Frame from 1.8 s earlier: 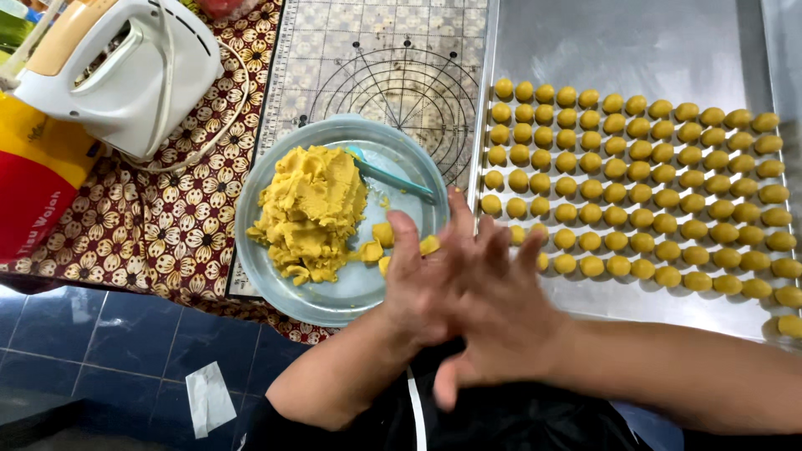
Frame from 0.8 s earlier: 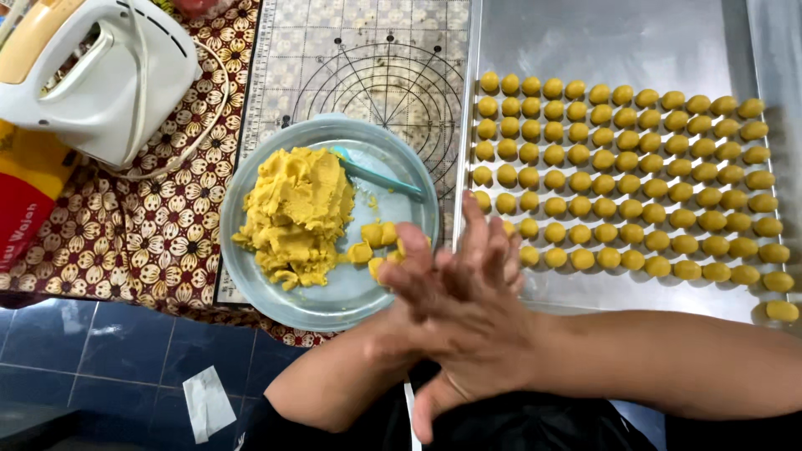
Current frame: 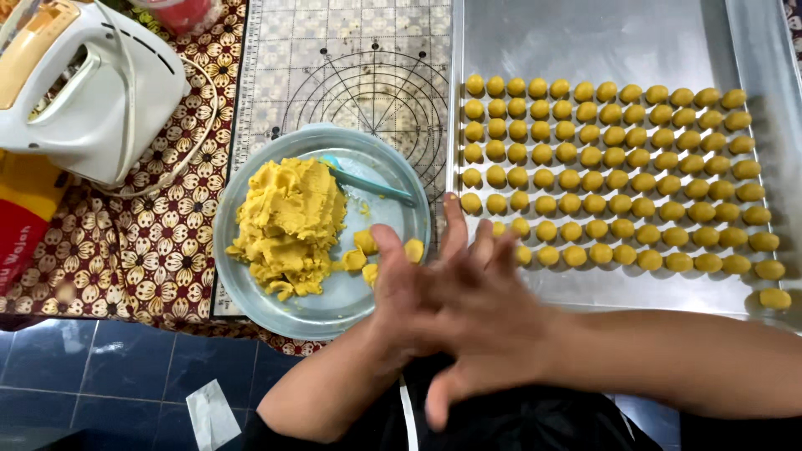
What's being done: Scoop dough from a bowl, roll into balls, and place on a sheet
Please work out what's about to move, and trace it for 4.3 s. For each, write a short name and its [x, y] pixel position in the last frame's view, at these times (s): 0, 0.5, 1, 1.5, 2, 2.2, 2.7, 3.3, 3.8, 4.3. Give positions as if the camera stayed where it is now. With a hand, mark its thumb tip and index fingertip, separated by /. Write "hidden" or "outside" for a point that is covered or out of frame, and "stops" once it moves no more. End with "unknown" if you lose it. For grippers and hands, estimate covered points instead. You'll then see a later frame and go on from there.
yellow dough ball: hidden [466, 286] [448, 291] [460, 270] [482, 223] [475, 227] stops
left hand: [379, 231]/[457, 199] [393, 222]/[487, 195] [374, 226]/[459, 190] [380, 215]/[450, 170] [466, 237]/[438, 184] [456, 247]/[441, 191] [461, 247]/[457, 193] [456, 248]/[476, 194] [462, 248]/[477, 189] [346, 256]/[290, 191]
right hand: [427, 423]/[375, 315] [429, 352]/[408, 210] [466, 287]/[451, 255] [473, 277]/[461, 254] [487, 231]/[496, 217] [482, 237]/[493, 227] [478, 238]/[486, 226] [497, 228]/[495, 229] [505, 234]/[509, 228] [450, 225]/[445, 214]

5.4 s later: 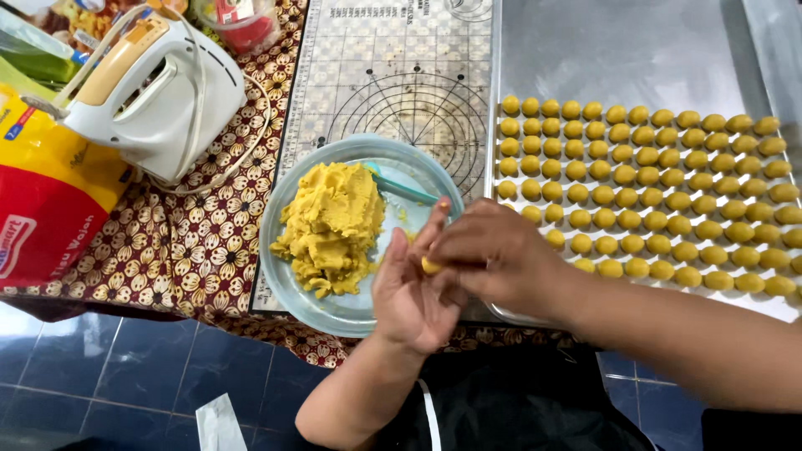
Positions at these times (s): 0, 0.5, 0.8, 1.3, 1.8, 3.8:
left hand: [395, 232]/[446, 202] [447, 229]/[525, 219] [451, 229]/[533, 192] [447, 237]/[540, 197] [441, 240]/[521, 189] [469, 235]/[561, 215]
right hand: [430, 285]/[431, 264] [487, 404]/[445, 276] [507, 434]/[460, 309] [511, 414]/[475, 280] [526, 354]/[531, 236] [505, 429]/[457, 301]

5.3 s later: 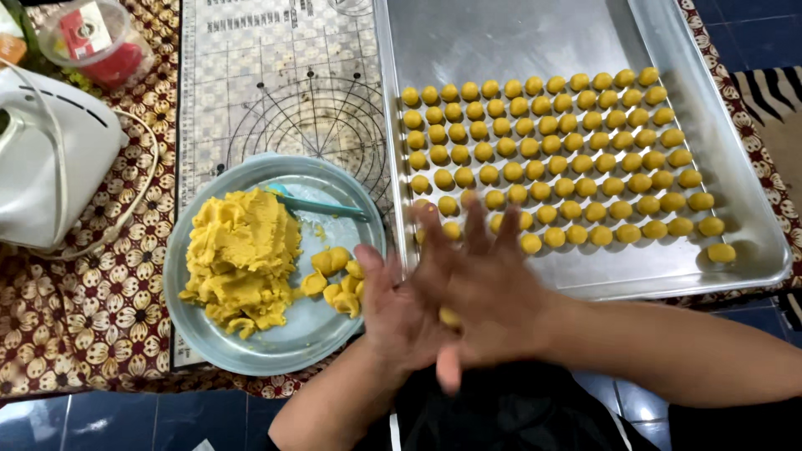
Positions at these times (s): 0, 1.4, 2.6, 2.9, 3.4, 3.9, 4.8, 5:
yellow dough ball: [450, 317] [437, 306] [463, 239] [459, 249] [459, 252] [466, 250] [473, 248] [473, 248]
left hand: [364, 247]/[452, 213] [376, 252]/[453, 202] [430, 263]/[427, 211] [431, 273]/[439, 215] [442, 274]/[452, 218] [445, 276]/[455, 218] [449, 269]/[459, 215] [450, 274]/[452, 216]
right hand: [440, 400]/[384, 265] [457, 312]/[455, 262] [459, 262]/[460, 241] [462, 270]/[467, 254] [463, 270]/[463, 257] [473, 259]/[465, 251] [489, 249]/[487, 250] [482, 256]/[480, 242]

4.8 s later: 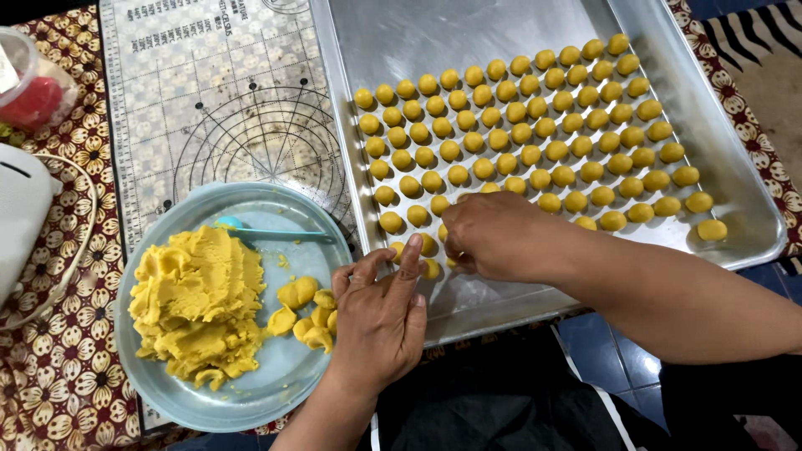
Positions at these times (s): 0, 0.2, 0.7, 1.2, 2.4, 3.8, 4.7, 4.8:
small yellow dough piece: [305, 289] [305, 289] [305, 289] [301, 292] hidden hidden [406, 357] hidden
left hand: [416, 296]/[417, 239] [415, 304]/[409, 242] [138, 438]/[77, 371] [155, 434]/[119, 351] [304, 300]/[403, 218] [337, 443]/[325, 340] [280, 324]/[376, 233] [280, 325]/[371, 242]
right hand: [462, 260]/[462, 260] [455, 270]/[452, 254] [352, 295]/[345, 286] [299, 310]/[296, 289] outside/[290, 423] outside/[315, 400] outside/[324, 309] outside/[289, 367]

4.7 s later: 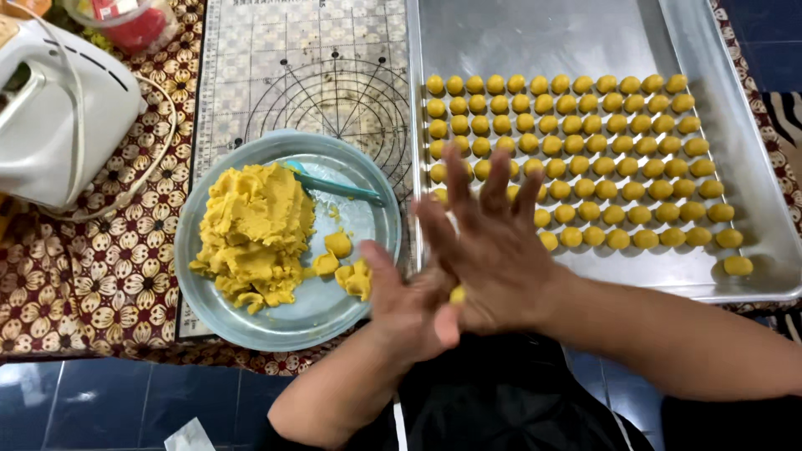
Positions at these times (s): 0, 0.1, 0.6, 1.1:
left hand: [350, 245]/[446, 185] [350, 246]/[443, 190] [356, 248]/[437, 201] [409, 345]/[381, 225]
right hand: [432, 374]/[406, 228] [427, 402]/[371, 267] [416, 430]/[354, 327] [418, 412]/[347, 282]

